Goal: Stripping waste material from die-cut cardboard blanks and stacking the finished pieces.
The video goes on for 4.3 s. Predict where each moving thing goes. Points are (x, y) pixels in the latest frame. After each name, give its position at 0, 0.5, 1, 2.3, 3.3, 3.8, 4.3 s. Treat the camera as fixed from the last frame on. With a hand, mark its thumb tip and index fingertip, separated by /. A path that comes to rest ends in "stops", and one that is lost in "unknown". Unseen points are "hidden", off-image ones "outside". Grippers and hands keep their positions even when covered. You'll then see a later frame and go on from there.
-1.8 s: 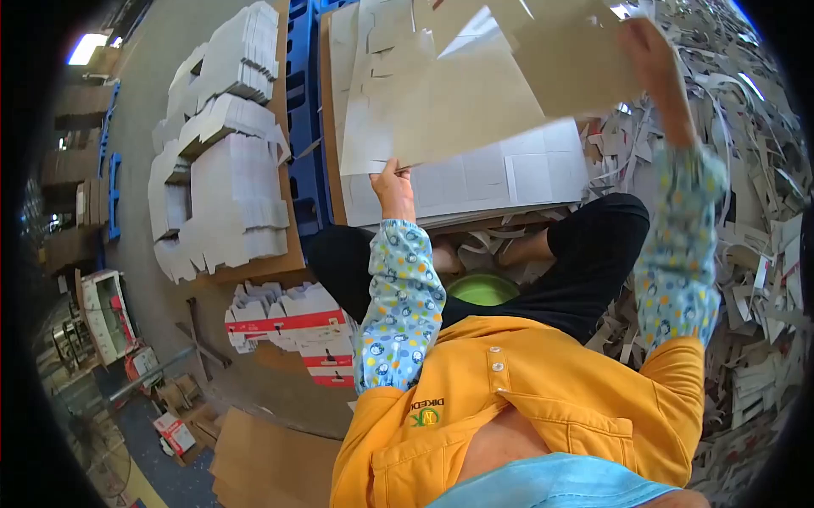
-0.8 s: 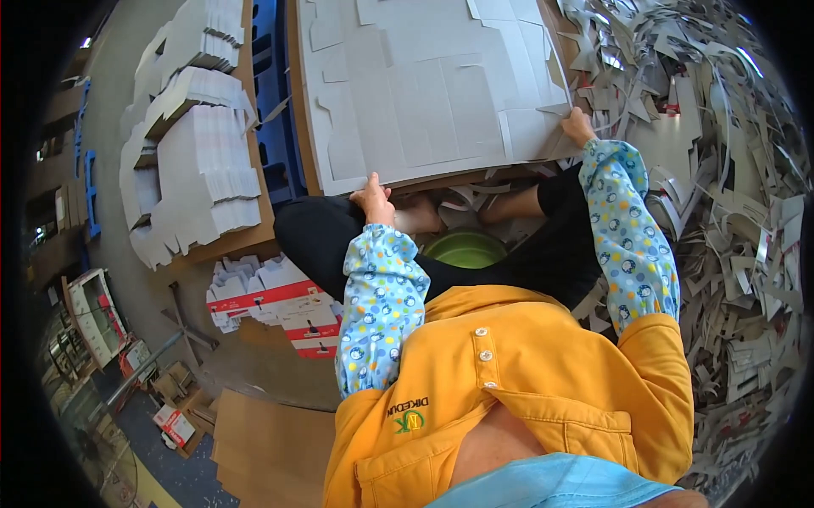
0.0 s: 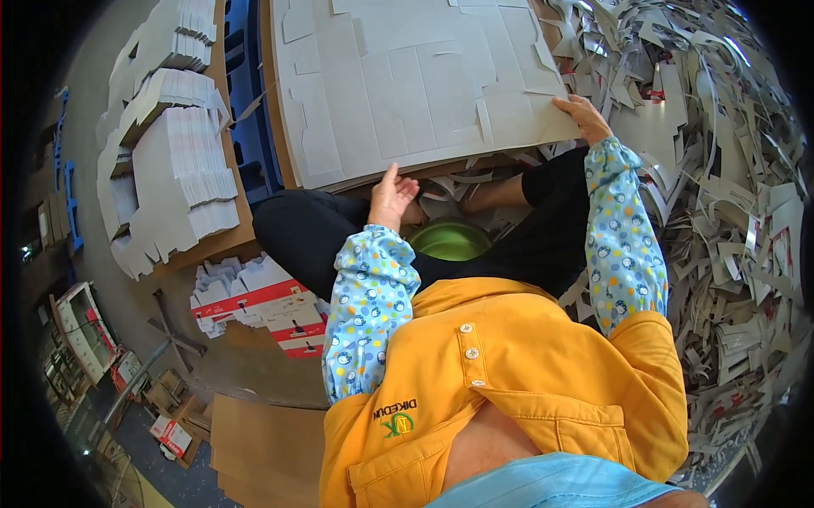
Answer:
bundle of die-cut cardboard sheets: (413, 66) (412, 57) (402, 69) (383, 46) (389, 40) (391, 32) (393, 32)
left hand: (393, 163)/(399, 175) (385, 125)/(402, 121) (293, 168)/(286, 180) (326, 162)/(291, 180) (373, 167)/(354, 179) (338, 136)/(314, 140) (360, 152)/(348, 148)
right hand: (553, 98)/(555, 102) (574, 68)/(568, 65) (555, 107)/(556, 105) (521, 131)/(519, 119) (523, 122)/(526, 121) (532, 112)/(535, 111) (529, 110)/(534, 110)

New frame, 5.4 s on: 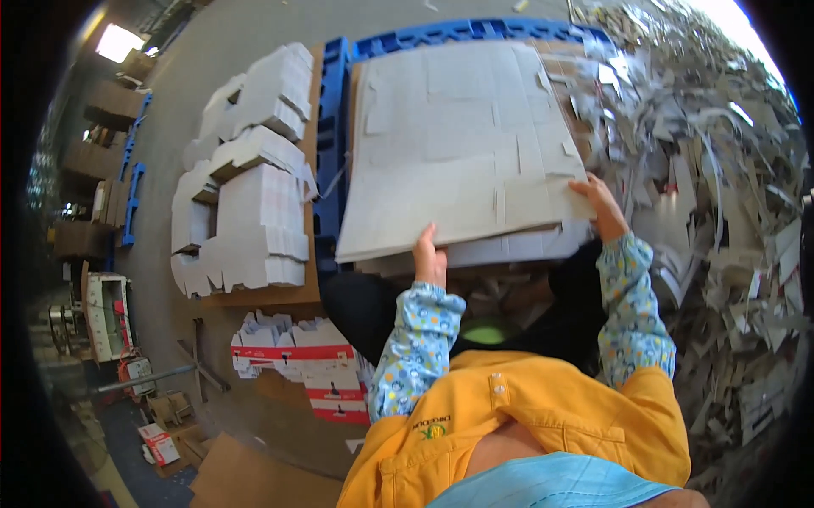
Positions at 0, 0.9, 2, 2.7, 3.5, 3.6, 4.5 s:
bundle of die-cut cardboard sheets: (458, 146) (428, 154) (455, 167) (441, 175) (450, 184) (449, 172) (445, 176)
left hand: (432, 224)/(433, 221) (375, 223)/(377, 210) (458, 268)/(462, 266) (454, 265)/(451, 255) (432, 277)/(428, 269) stops
right hand: (574, 182)/(571, 179) (473, 102)/(465, 92) (515, 265)/(514, 261) (539, 208)/(530, 211) (514, 223)/(510, 228) (510, 228)/(505, 228) (524, 208)/(519, 226)

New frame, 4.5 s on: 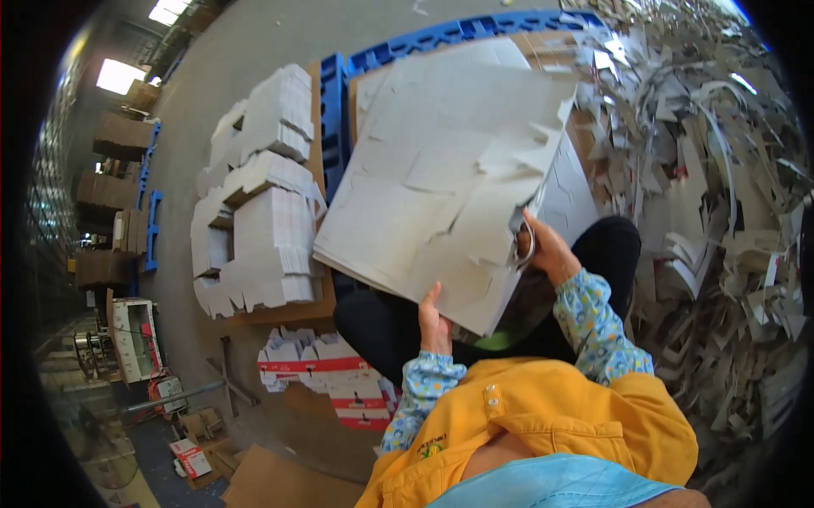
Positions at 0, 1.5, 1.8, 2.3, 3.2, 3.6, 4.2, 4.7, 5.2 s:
bundle of die-cut cardboard sheets: (445, 184) (438, 184) (444, 189) (433, 187) (439, 187) (444, 191) (417, 176) stops
bunch of red-and-white printed box blanks: hidden hidden hidden hidden hidden (526, 192) (517, 175) (527, 172) (511, 155)
bunch of angular cardboard offcuts: hidden (500, 306) (487, 305) (494, 298) (526, 284) (510, 280) (477, 314) hidden hidden
left hand: (437, 284)/(439, 275) (453, 274)/(463, 268) (463, 274)/(473, 267) (460, 289)/(474, 281) (462, 277)/(459, 271) (448, 289)/(449, 284) (497, 201)/(488, 217) (519, 196)/(517, 207) (491, 192)/(499, 199)
right hand: (527, 210)/(524, 228) (515, 274)/(511, 274) (502, 316)/(496, 300) (511, 289)/(492, 270) (528, 274)/(521, 277) (560, 255)/(546, 255) (525, 269)/(515, 264) (512, 302)/(504, 300) (572, 106)/(553, 117)

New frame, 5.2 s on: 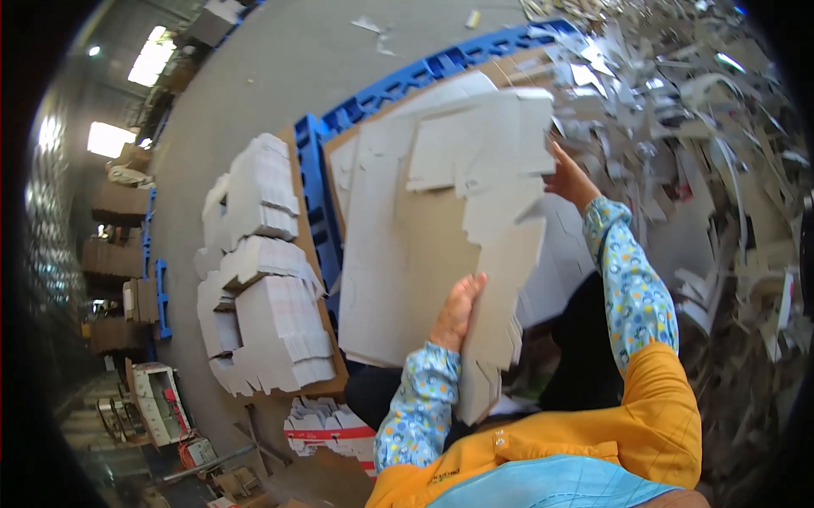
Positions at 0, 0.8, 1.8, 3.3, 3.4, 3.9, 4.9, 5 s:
bunch of red-and-white printed box blanks: (496, 222) (385, 229) (291, 222) (428, 213) (409, 250) outside outside outside
left hand: (479, 274)/(489, 276) (403, 240)/(357, 203) (366, 55)/(386, 60) (475, 269)/(463, 251) (469, 266)/(455, 248) (433, 294)/(455, 258) outside/(219, 484) outside/(225, 493)
right hand: (555, 148)/(536, 162) (477, 205)/(479, 200) (482, 239)/(481, 224) (515, 205)/(512, 196) (534, 210)/(532, 200) (587, 265)/(574, 234) (273, 476)/(248, 488) (271, 483)/(249, 497)

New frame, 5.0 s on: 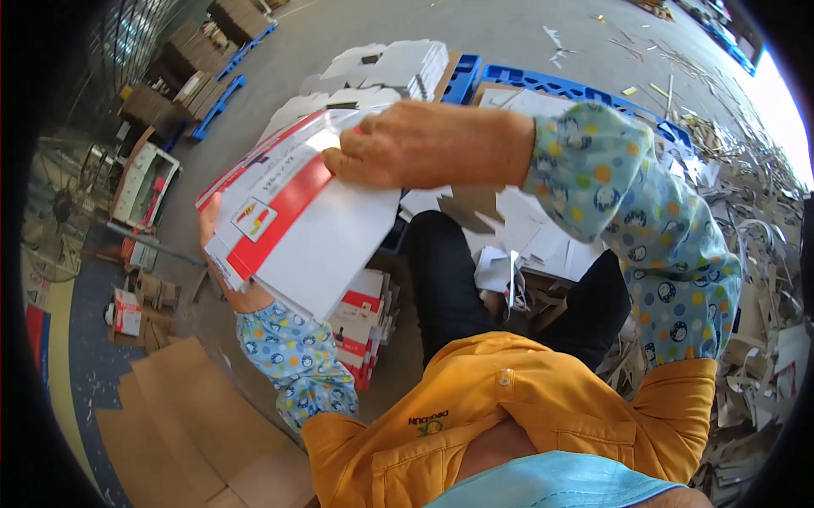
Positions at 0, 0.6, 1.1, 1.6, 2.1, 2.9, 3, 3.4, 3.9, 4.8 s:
bundle of die-cut cardboard sheets: (521, 216) (521, 216) (521, 216) (521, 216) (521, 216) (531, 90) (525, 73) (535, 48) (536, 124) (535, 94)
bunch of red-and-white printed box blanks: (305, 203) (235, 189) (264, 229) (274, 300) (327, 310) (284, 269) stops
tangle of long cardboard waste strips: hidden hidden hidden hidden hidden (631, 127) (631, 127) (628, 129) (581, 71) hidden
left hand: (205, 222)/(233, 184) (182, 246)/(180, 232) (155, 272)/(170, 233) (280, 323)/(278, 316) (368, 301)/(371, 301) (466, 162)/(451, 160) (462, 156)/(447, 157) (472, 137)/(462, 146) (530, 131)/(534, 121) (474, 112)/(479, 109)
right hand: (372, 158)/(334, 148) (372, 131)/(331, 92) (482, 126)/(473, 119) (505, 168)/(504, 168) (551, 209)/(551, 208) (548, 157)/(559, 148) (538, 154)/(550, 145) (552, 136)/(556, 147) (598, 137)/(588, 135) (659, 184)/(650, 187)

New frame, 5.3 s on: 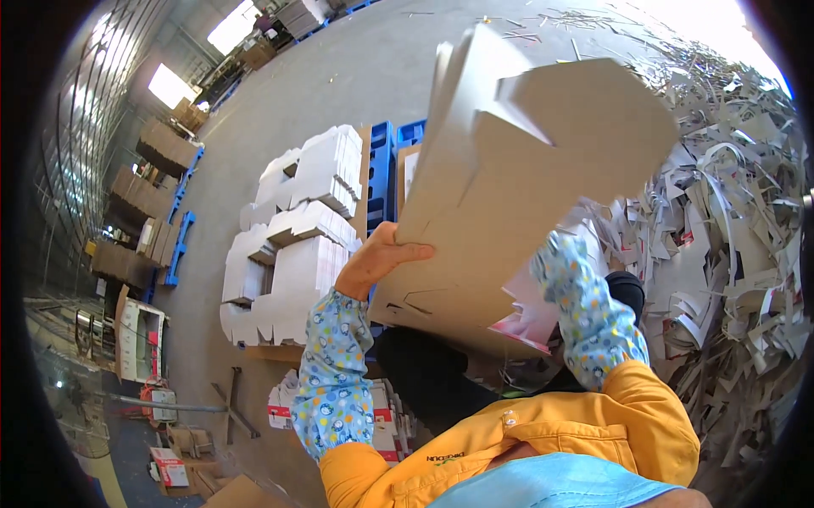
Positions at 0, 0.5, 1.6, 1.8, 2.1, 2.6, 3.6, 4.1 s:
bundle of die-cut cardboard sheets: (502, 190) (480, 223) (527, 188) (433, 105) (403, 218) (352, 308) (284, 370) (313, 348)
tangle of long cardboard waste strips: hidden hidden hidden (538, 199) (538, 199) (538, 199) (416, 289) (495, 192)
left hand: (434, 253)/(438, 243) (422, 214)/(430, 220) (520, 251)/(461, 184) (449, 173)/(396, 148) (330, 211)/(307, 162) (200, 400)/(205, 307) (215, 444)/(194, 406) (212, 407)/(199, 372)
right hand: (538, 181)/(529, 175) (507, 202)/(490, 198) (559, 139)/(555, 133) (415, 92)/(421, 68) (466, 218)/(474, 240) (444, 300)/(425, 312) (463, 354)/(461, 347) (699, 253)/(694, 249)

